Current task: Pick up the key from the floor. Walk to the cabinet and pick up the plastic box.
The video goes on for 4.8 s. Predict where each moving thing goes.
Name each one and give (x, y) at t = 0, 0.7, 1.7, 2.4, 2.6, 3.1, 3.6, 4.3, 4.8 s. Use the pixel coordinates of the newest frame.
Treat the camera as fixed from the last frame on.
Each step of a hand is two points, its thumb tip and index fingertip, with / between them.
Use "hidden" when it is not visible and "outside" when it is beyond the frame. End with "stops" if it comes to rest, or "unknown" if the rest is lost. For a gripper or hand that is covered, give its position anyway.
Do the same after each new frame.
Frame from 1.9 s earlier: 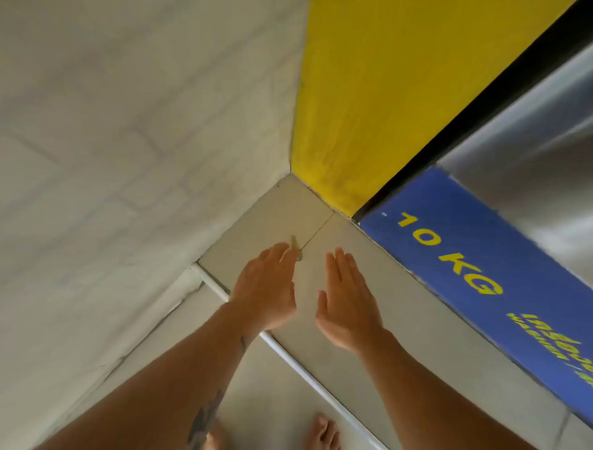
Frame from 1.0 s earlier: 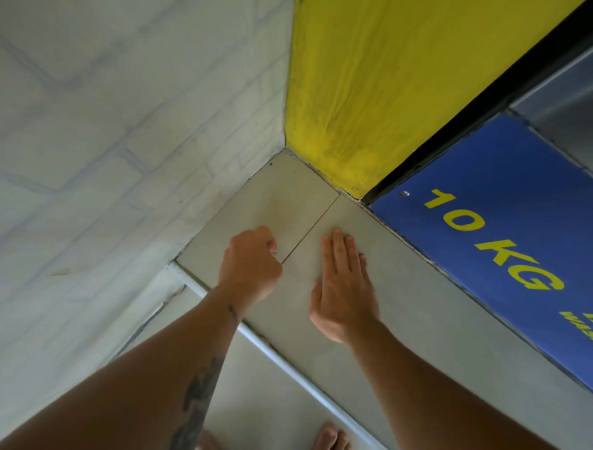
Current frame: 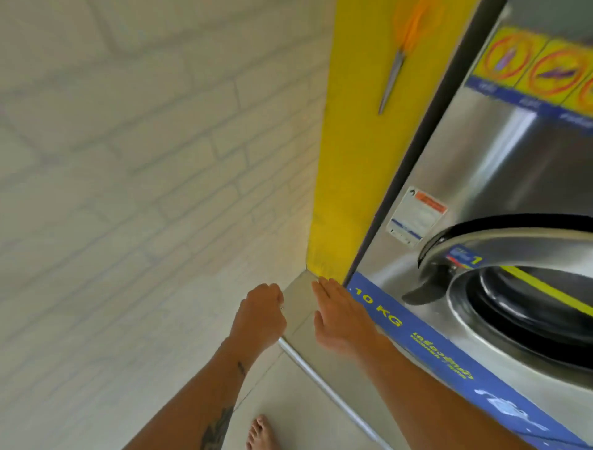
left hand: (268, 307)/(282, 302) outside unknown
right hand: (317, 308)/(316, 276) outside/(184, 435) unknown

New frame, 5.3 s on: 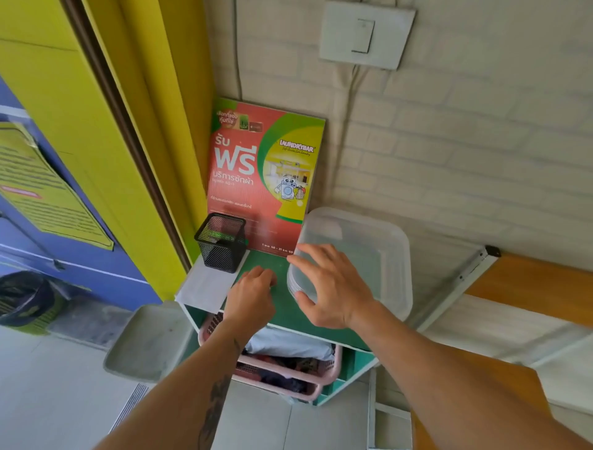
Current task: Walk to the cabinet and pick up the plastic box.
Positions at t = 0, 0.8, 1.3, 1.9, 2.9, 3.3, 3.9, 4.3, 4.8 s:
clear plastic box lid: (352, 263) (352, 261) (352, 260) (351, 261) (358, 257) (357, 256) (352, 260) (351, 260) (381, 259)
left hand: (263, 293)/(272, 285) (279, 279)/(285, 272) (285, 284)/(295, 270) (289, 283)/(295, 263) (288, 285)/(293, 264) (296, 240)/(305, 232) (301, 249)/(305, 230) (309, 247)/(311, 229) (337, 254)/(330, 218)
right hand: (299, 293)/(294, 258) (299, 300)/(303, 244) (298, 300)/(305, 242) (299, 299)/(305, 242) (308, 279)/(309, 243) (306, 284)/(308, 246) (386, 252)/(401, 232) (392, 258)/(406, 239) (424, 273)/(445, 246)

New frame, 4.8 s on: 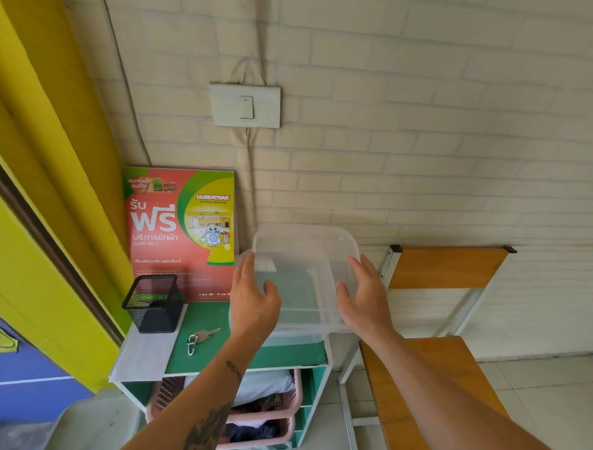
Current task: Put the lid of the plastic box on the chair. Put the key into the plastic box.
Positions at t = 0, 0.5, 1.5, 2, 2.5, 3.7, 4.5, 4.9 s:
small metal key with clip: (200, 338) (200, 338) (200, 338) (200, 338) (200, 338) (200, 338) (221, 298) (233, 275)
clear plastic box lid: (307, 278) (409, 317) (414, 390) (418, 386) stops
left hand: (266, 284)/(254, 254) (393, 318)/(377, 283) (403, 390)/(392, 368) (401, 382)/(397, 369) (411, 332)/(415, 326) (198, 328)/(208, 309) (201, 320)/(210, 312) (225, 283)/(238, 276)
right hand: (340, 281)/(351, 255) (454, 327)/(459, 303) (441, 393)/(445, 371) (440, 386)/(441, 363) (462, 337)/(451, 318) (326, 288)/(326, 271) (329, 298)/(324, 271) (325, 302)/(322, 273)

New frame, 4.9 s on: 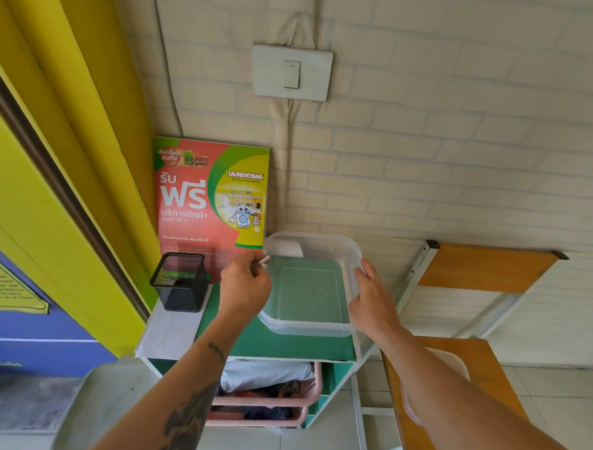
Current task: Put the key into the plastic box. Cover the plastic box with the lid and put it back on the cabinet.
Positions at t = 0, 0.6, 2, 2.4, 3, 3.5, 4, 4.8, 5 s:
small metal key with clip: (263, 261) hidden (309, 299) stops
clear plastic box lid: (435, 382) (435, 382) (435, 382) (435, 382) (438, 386) (431, 388) (461, 384) (464, 282) (410, 272)
left hand: (255, 268)/(268, 262) (298, 284)/(305, 265) (396, 296)/(412, 293) (473, 357)/(478, 350) (431, 392)/(419, 366) (426, 397)/(416, 371) (448, 385)/(445, 359) (443, 294)/(438, 263) (379, 285)/(378, 254)
right hand: (356, 297)/(355, 265) (354, 295)/(354, 262) (462, 323)/(459, 293) (527, 378)/(512, 355) (473, 401)/(470, 379) (462, 404)/(464, 386) (503, 398)/(502, 380) (537, 301)/(523, 275) (467, 289)/(463, 263)

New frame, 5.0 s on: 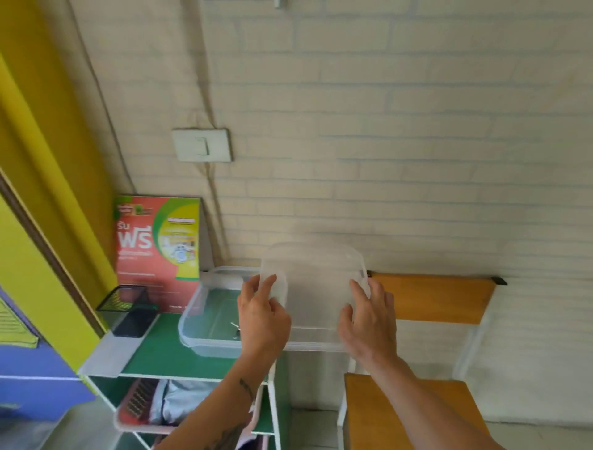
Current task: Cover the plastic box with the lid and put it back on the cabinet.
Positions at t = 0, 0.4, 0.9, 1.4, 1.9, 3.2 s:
clear plastic box lid: (313, 295) (248, 295) (239, 301) stops
left hand: (264, 302)/(269, 277) (204, 295)/(211, 273) (201, 304)/(202, 284) (201, 304)/(202, 284) (220, 290)/(219, 267) (228, 294)/(223, 272)
right hand: (343, 304)/(350, 283) (273, 300)/(281, 282) (260, 306)/(268, 293) (257, 304)/(267, 288) (254, 294)/(266, 270) (262, 297)/(281, 271)

